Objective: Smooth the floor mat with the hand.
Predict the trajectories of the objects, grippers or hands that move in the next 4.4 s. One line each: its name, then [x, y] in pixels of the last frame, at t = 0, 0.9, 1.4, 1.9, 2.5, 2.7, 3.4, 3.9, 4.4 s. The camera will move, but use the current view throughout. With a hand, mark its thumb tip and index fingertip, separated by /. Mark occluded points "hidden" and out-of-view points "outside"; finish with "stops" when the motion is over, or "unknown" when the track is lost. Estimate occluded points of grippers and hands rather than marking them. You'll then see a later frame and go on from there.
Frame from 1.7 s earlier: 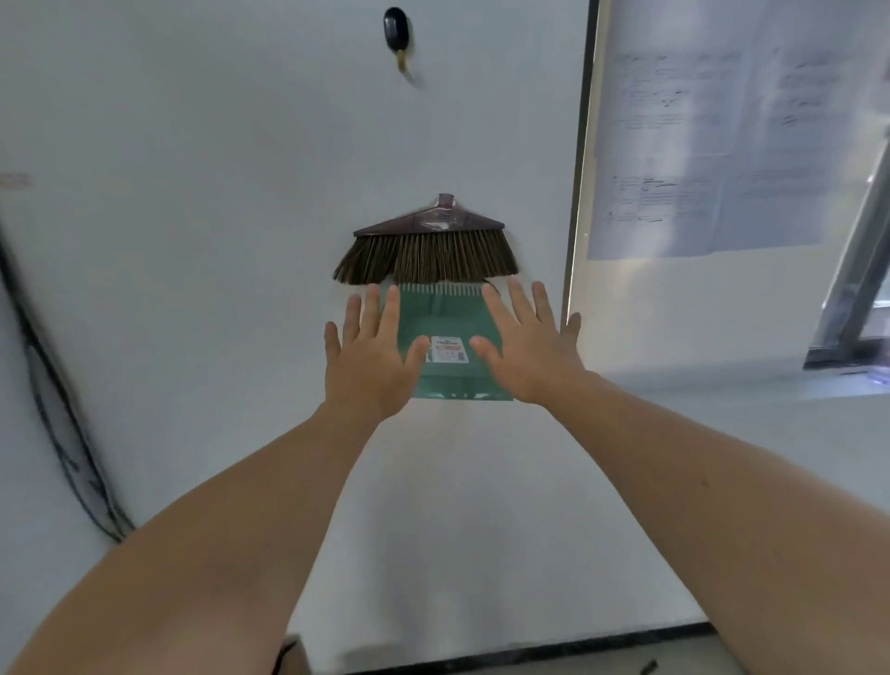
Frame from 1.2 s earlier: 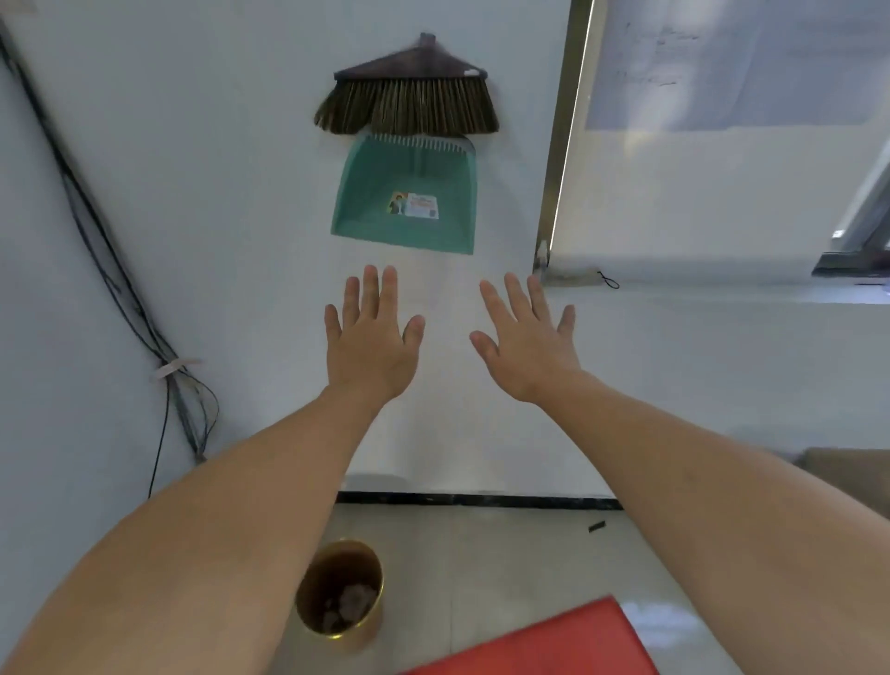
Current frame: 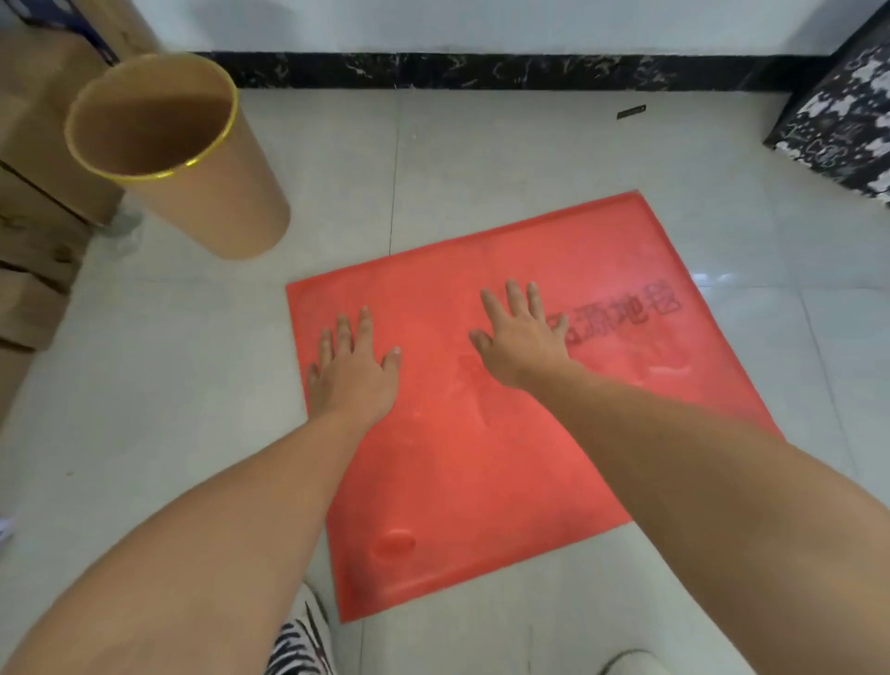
red floor mat: [512, 376] [557, 411] [591, 443] [586, 445] [586, 441] [586, 432] stops
left hand: [392, 348]/[359, 307] [457, 448]/[436, 410] [482, 473]/[465, 431] [471, 480]/[457, 436] [470, 474]/[459, 436] [471, 414]/[459, 393] [445, 380]/[425, 323] [444, 378]/[423, 323] [460, 341]/[441, 328]
right hand: [475, 329]/[487, 289] [531, 455]/[553, 412] [561, 488]/[587, 445] [539, 482]/[560, 437] [536, 475]/[558, 430] [512, 427]/[523, 386] [437, 319]/[437, 293] [524, 311]/[526, 286] [573, 317]/[586, 288]

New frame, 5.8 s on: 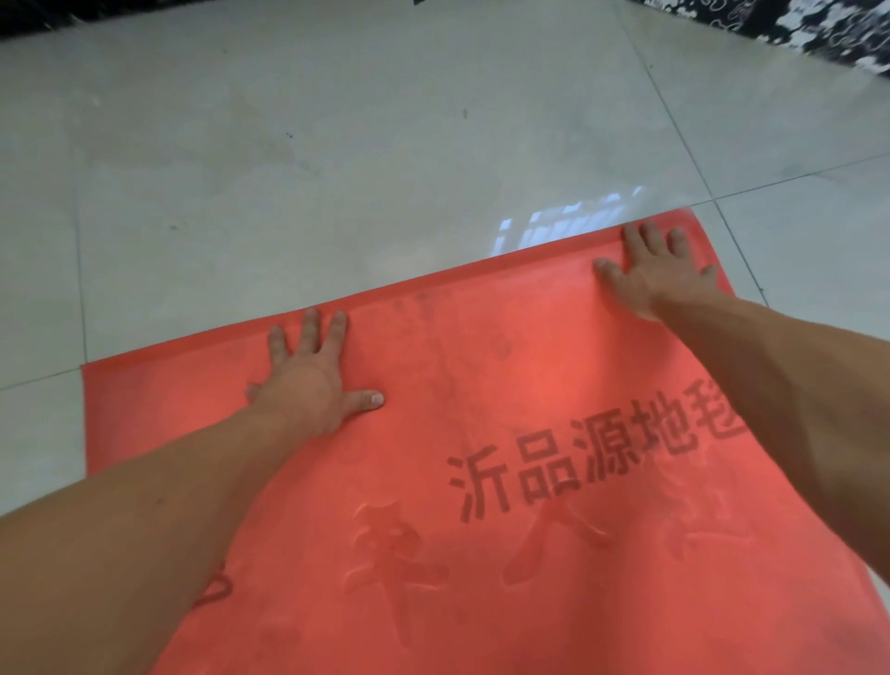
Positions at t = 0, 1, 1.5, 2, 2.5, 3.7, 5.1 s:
left hand: [382, 397]/[336, 309] [286, 466]/[259, 405] [244, 506]/[203, 442] [292, 519]/[250, 443] [296, 519]/[256, 442] outside outside
right hand: [602, 260]/[633, 223] [316, 430]/[323, 369] [315, 430]/[321, 369] [536, 414]/[562, 356] [578, 406]/[622, 355] [319, 648]/[317, 544] outside

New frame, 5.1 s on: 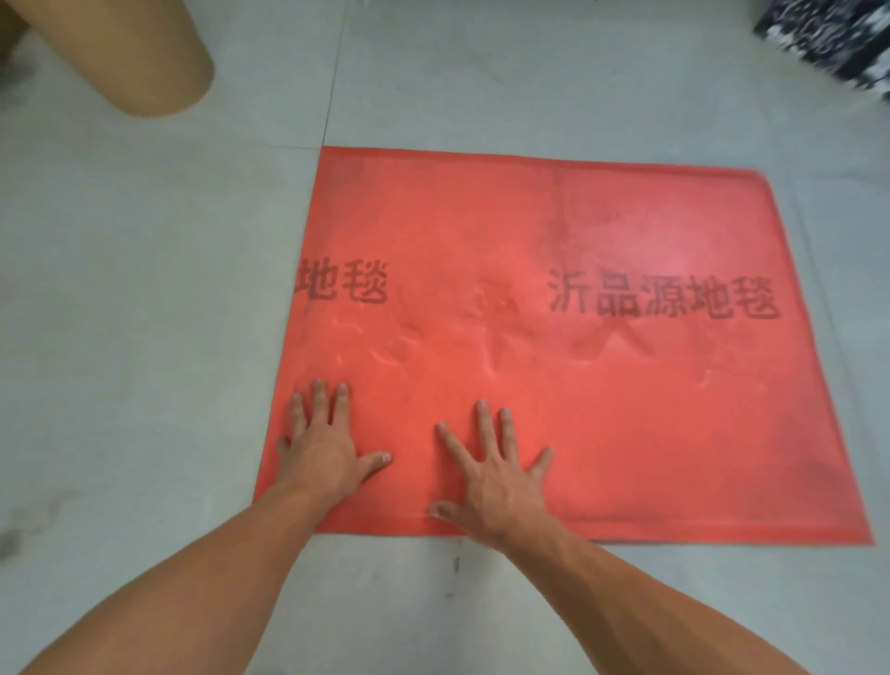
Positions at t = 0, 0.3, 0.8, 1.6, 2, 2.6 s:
left hand: [391, 452]/[339, 378] [415, 502]/[384, 414] [413, 505]/[384, 415] [547, 521]/[569, 427] stops
right hand: [432, 505]/[440, 419] [432, 516]/[437, 425] [536, 520]/[541, 434] [615, 520]/[632, 433] [743, 512]/[825, 462] [751, 503]/[835, 469]

